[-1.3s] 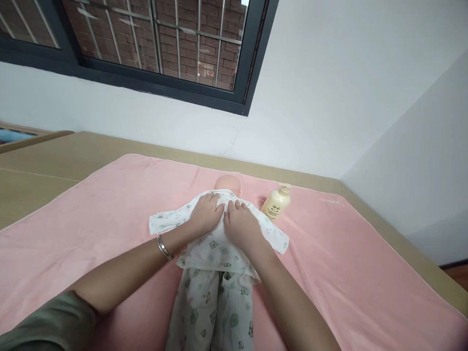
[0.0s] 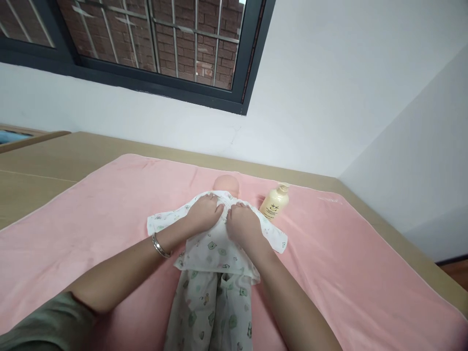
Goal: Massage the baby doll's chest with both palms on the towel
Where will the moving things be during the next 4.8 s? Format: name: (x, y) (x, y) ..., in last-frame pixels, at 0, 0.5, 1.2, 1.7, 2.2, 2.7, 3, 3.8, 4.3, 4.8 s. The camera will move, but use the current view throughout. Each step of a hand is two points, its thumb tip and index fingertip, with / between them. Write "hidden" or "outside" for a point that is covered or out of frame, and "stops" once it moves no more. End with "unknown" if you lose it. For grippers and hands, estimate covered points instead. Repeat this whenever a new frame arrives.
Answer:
left hand: (221, 202)/(218, 202) (221, 212)/(215, 206) (219, 205)/(214, 203) (222, 206)/(218, 197) (221, 205)/(220, 195) (222, 204)/(219, 197) (223, 211)/(221, 198) stops
right hand: (232, 210)/(230, 214) (231, 201)/(231, 205) (229, 204)/(229, 203) (229, 202)/(232, 195) (229, 207)/(229, 200) stops

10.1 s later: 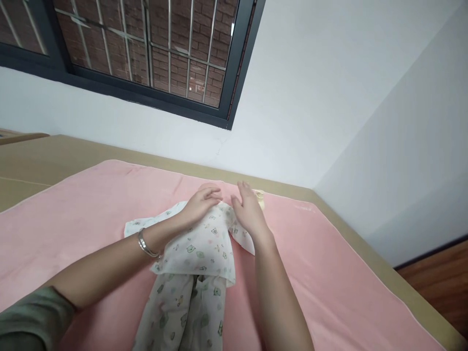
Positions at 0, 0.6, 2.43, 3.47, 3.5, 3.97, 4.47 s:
left hand: (218, 197)/(221, 189) (237, 180)/(250, 186) unknown
right hand: (233, 196)/(236, 182) (253, 199)/(250, 192) unknown

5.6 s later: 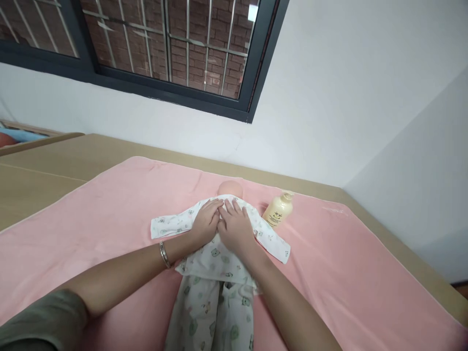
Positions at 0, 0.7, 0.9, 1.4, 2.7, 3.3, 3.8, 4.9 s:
left hand: (216, 211)/(225, 204) (218, 208)/(224, 201) (217, 209)/(224, 202) (222, 210)/(223, 202) (225, 219)/(230, 211) (224, 210)/(223, 200) stops
right hand: (219, 219)/(216, 205) (226, 211)/(231, 200) (220, 220)/(226, 206) (230, 210)/(240, 205) (234, 209)/(236, 209) (232, 212)/(232, 215) (231, 209)/(235, 203) (231, 209)/(236, 201)

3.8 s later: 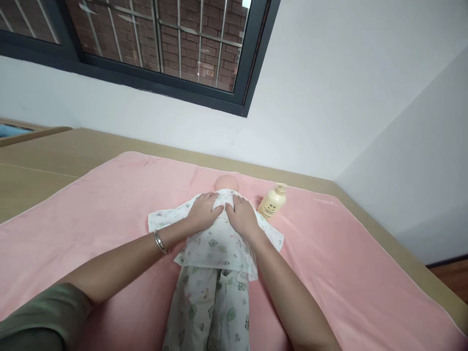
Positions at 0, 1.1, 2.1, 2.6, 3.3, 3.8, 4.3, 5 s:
left hand: (220, 203)/(220, 196) (220, 203)/(220, 196) (220, 203)/(220, 196) (221, 209)/(222, 198) (222, 204)/(221, 197) (221, 208)/(218, 199) (224, 215)/(220, 200) (220, 206)/(220, 197)
right hand: (227, 202)/(231, 197) (228, 202)/(232, 195) (228, 202)/(232, 196) (228, 204)/(232, 195) (227, 209)/(231, 205) (229, 204)/(234, 203) (229, 203)/(232, 207) (228, 202)/(230, 197)

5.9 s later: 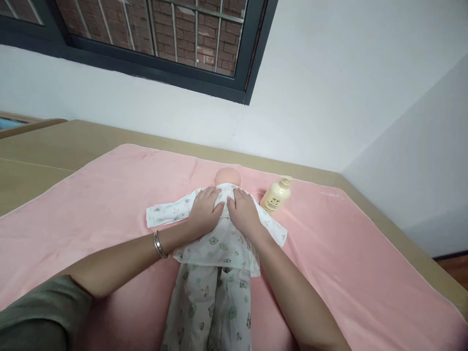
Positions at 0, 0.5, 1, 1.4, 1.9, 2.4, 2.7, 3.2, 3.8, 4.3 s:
right hand: (230, 196)/(232, 190) (231, 196)/(232, 190) (228, 209)/(227, 198) (231, 196)/(232, 193) (229, 204)/(229, 207) (230, 202)/(229, 210) (232, 200)/(232, 206) (231, 199)/(233, 204) (230, 201)/(230, 189) (226, 201)/(226, 187)

